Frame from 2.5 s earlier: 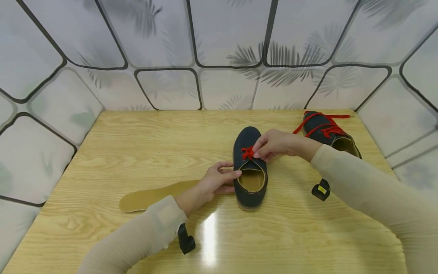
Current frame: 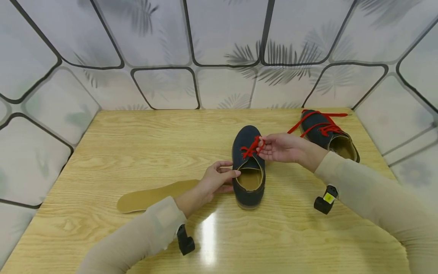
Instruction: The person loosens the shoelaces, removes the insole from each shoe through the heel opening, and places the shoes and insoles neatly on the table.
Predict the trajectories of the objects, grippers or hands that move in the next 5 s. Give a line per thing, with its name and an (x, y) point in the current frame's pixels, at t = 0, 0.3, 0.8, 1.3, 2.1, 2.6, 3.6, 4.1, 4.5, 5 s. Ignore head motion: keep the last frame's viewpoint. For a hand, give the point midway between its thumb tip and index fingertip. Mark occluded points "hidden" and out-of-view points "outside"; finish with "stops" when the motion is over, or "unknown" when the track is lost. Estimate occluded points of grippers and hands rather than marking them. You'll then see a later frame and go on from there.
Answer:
red shoelace: (253, 149) (252, 149) (253, 147) (255, 148) (264, 137) (274, 132) (295, 118) (294, 134) (286, 139) (275, 145)
right hand: (259, 138) (258, 138) (264, 126) (262, 128) (281, 105) (300, 90) (349, 46) (347, 58) unknown

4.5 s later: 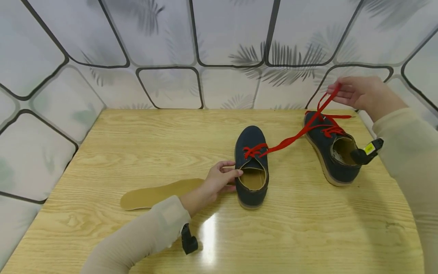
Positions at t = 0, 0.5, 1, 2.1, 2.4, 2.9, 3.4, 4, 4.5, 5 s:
red shoelace: (289, 140) (280, 144) stops

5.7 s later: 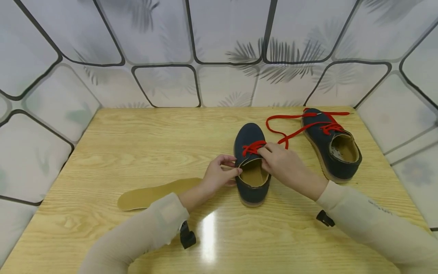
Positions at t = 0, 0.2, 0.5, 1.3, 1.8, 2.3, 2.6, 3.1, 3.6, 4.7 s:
tan insole: (255, 176) (255, 176) (255, 176) hidden hidden hidden hidden (259, 180) (256, 169) (229, 134)
left hand: (239, 165) (239, 165) (241, 164) (259, 182) (260, 186) (261, 184) (259, 185) (259, 177) (261, 165) (193, 113)

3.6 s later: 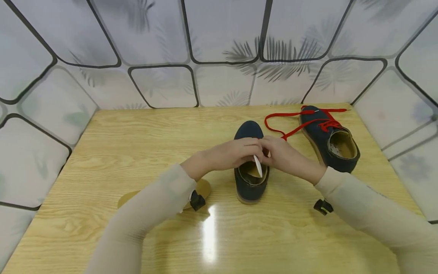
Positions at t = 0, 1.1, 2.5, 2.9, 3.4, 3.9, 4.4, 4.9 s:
tan insole: (255, 168) (227, 133) (167, 158) (170, 163) stops
left hand: (260, 163) (192, 114) (132, 159) (135, 159) (141, 165) (163, 156) (191, 151) (236, 156)

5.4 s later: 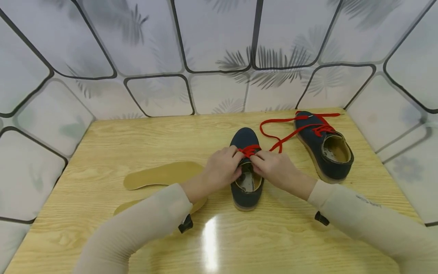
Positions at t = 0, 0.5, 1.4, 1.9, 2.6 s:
navy canvas shoe: (246, 168) (249, 166) (271, 151) (284, 148) (294, 147)
red shoelace: (274, 145) (274, 145) (280, 133) (287, 130) (296, 128)
left hand: (240, 161) (246, 157) (268, 143) (281, 137) (294, 141)
right hand: (253, 161) (258, 158) (280, 143) (292, 138) (303, 135)

